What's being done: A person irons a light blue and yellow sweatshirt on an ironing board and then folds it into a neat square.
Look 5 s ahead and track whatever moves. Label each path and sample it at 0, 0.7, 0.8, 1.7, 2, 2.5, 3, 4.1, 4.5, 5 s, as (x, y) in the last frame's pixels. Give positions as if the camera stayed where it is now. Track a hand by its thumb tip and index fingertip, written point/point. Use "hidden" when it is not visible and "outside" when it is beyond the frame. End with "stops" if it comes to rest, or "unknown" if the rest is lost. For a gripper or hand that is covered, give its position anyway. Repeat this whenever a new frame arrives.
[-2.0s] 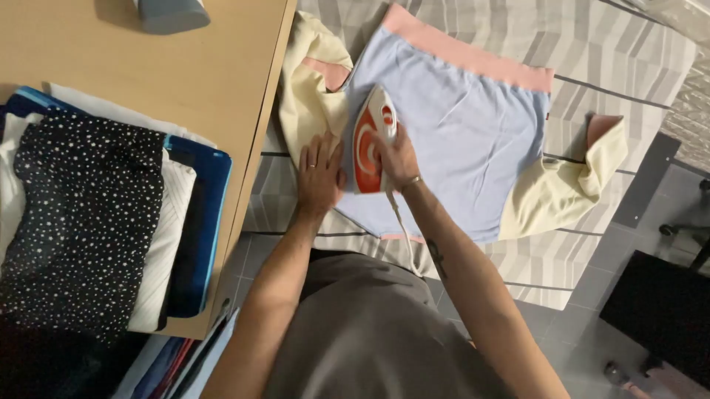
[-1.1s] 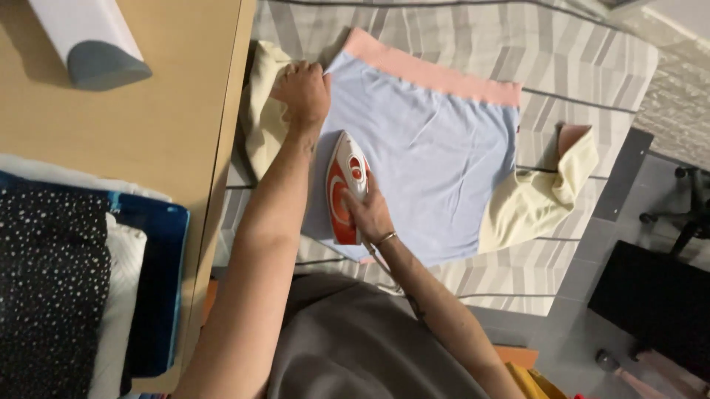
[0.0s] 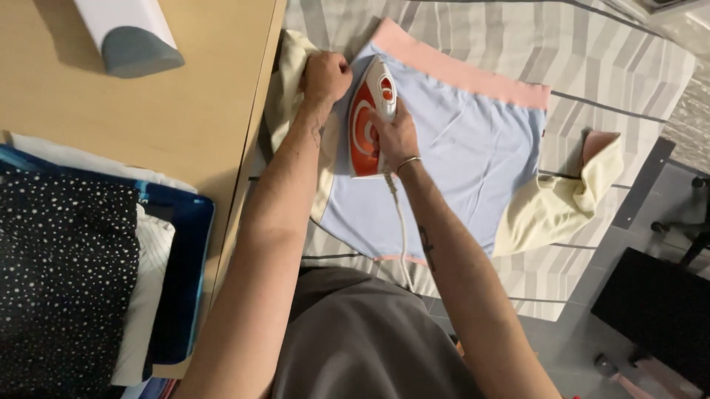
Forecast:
orange and white steam iron: (372, 120) (374, 121) (371, 126) (393, 233) (398, 222) (428, 155) (425, 202) (440, 230) (435, 225) (427, 206)
left hand: (347, 69)/(350, 69) (348, 65)/(349, 69) (345, 65)/(347, 67) (338, 54)/(341, 61) (379, 142)/(390, 128) (371, 174)/(370, 149) (380, 179)/(383, 157) (396, 191)/(390, 168) (370, 175)/(375, 150) (371, 173)/(370, 149)
right hand: (369, 111)/(375, 109) (371, 117)/(379, 105) (368, 123)/(377, 111) (386, 243)/(394, 214) (387, 220)/(404, 196) (419, 144)/(437, 129) (413, 206)/(428, 176) (444, 224)/(442, 215) (446, 223)/(446, 205) (428, 200)/(439, 179)

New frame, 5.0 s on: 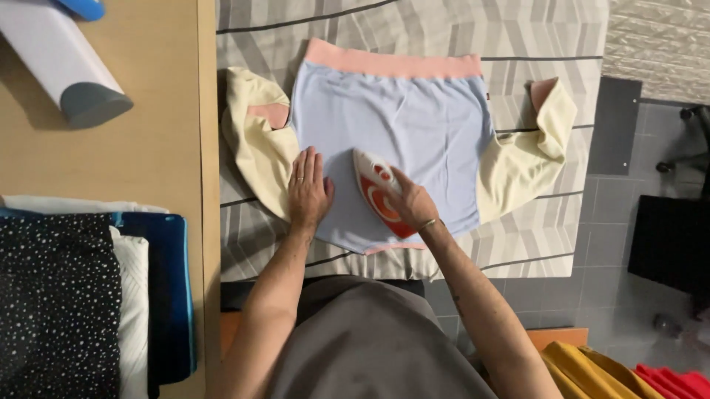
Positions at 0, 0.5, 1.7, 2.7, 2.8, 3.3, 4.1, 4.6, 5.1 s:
orange and white steam iron: (384, 193) (388, 135) (363, 117) (383, 163) (381, 166) (393, 130) (402, 201) (398, 213) (461, 149)
left hand: (328, 178)/(319, 155) (331, 177)/(323, 154) (338, 48)/(337, 53) (322, 45)/(322, 34) (331, 70)/(344, 54) (365, 116)/(357, 83) (355, 119)/(341, 82) (331, 176)/(335, 152) (354, 183)/(345, 157)
right hand: (381, 186)/(389, 167) (385, 117)/(403, 112) (357, 111)/(367, 92) (383, 155)/(395, 147) (384, 159)/(392, 148) (391, 125)/(407, 108) (393, 215)/(399, 188) (386, 221)/(384, 196) (456, 145)/(471, 128)

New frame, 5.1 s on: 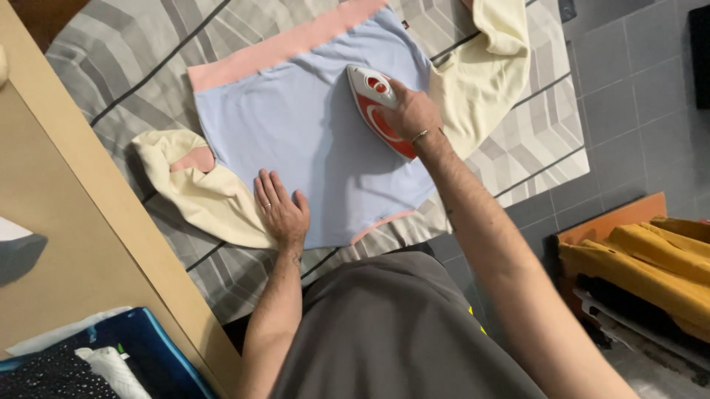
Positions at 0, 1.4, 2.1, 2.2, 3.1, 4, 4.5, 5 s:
orange and white steam iron: (383, 111) (393, 109) (404, 105) (398, 131) (427, 164) (411, 119) (400, 75) (394, 90)
right hand: (374, 110)/(384, 81) (383, 107)/(391, 80) (398, 98)/(416, 95) (390, 133)/(409, 122) (422, 164)/(441, 143) (402, 117)/(419, 97) (397, 57)/(406, 54) (392, 88)/(403, 62)

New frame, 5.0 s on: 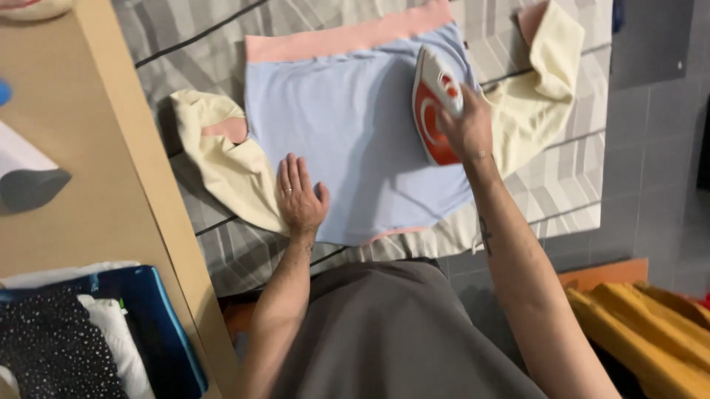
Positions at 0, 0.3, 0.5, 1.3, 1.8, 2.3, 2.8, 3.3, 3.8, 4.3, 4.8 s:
orange and white steam iron: (437, 107) (399, 135) (376, 142) (346, 243) (429, 255) (612, 280) (617, 205) (602, 212) stops
left hand: (320, 184)/(302, 160) (317, 184)/(298, 161) (316, 185)/(297, 163) (276, 231)/(273, 212) (285, 228)/(272, 214) (356, 255)/(363, 235) (366, 259)/(368, 240) (371, 265)/(365, 244) (362, 257)/(361, 244) (398, 179)/(398, 186) (479, 103)/(494, 95)
right hand: (437, 106)/(454, 82) (394, 139)/(402, 108) (375, 147)/(375, 114) (346, 265)/(329, 242) (437, 266)/(446, 244) (579, 287)/(606, 283) (585, 219)/(604, 214) (572, 218)/(593, 212) (558, 237)/(575, 240) (498, 206)/(507, 201) (498, 166)/(499, 167)

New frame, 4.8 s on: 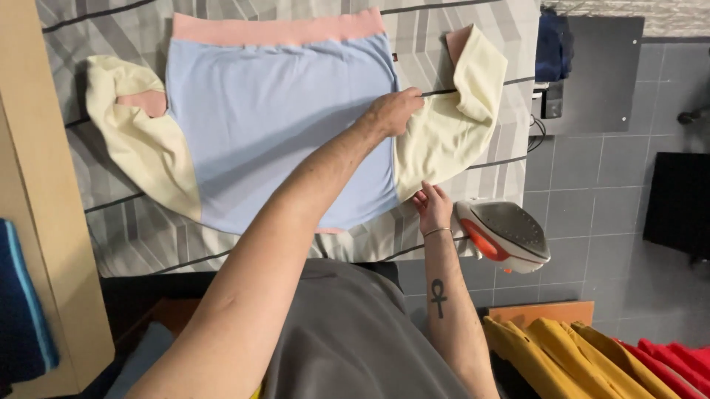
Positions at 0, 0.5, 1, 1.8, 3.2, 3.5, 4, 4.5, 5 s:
light blue, yellow and pink sweatshirt: (288, 122) (293, 123) (280, 128) (274, 131) (267, 130) (269, 130) (265, 124) (254, 122) (263, 124)
left hand: (405, 117)/(419, 112) (387, 107)/(404, 101) (351, 116)/(355, 116) (321, 125)/(322, 129) (345, 144)/(337, 130) (325, 152)/(317, 147) (309, 136)/(303, 115) (350, 183)/(339, 167) (316, 180)/(309, 171)
right hand: (423, 182)/(427, 184) (418, 187)/(414, 173) (377, 197)/(377, 179) (353, 210)/(351, 200) (429, 122)/(438, 132) (441, 95)/(441, 98) (392, 52)/(403, 37) (335, 65)/(342, 27) (331, 91)/(325, 52)

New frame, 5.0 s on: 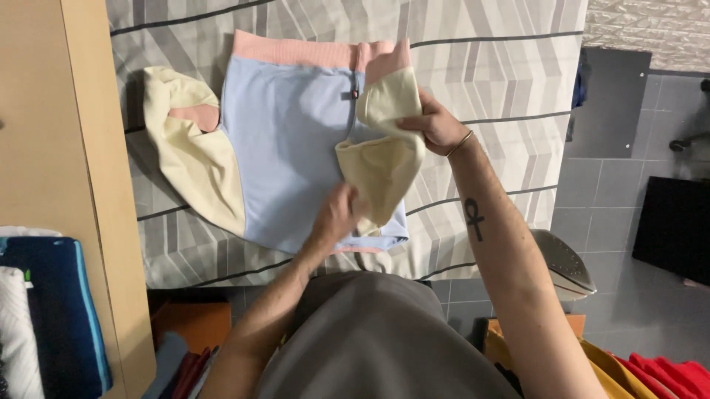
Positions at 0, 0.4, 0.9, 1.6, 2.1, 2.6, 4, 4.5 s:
left hand: (363, 204)/(355, 194) (366, 172)/(364, 149) (339, 204)/(325, 185) (339, 181)/(326, 177) (321, 198)/(310, 187) (320, 190)/(304, 187) (366, 148)/(368, 131) (319, 193)/(317, 182)
right hand: (395, 124)/(393, 86) (424, 116)/(427, 84) (390, 102)/(393, 75) (390, 180)/(397, 180) (371, 237)/(373, 231) (374, 242)/(372, 241) (365, 237)/(367, 233) (366, 242)/(371, 241)

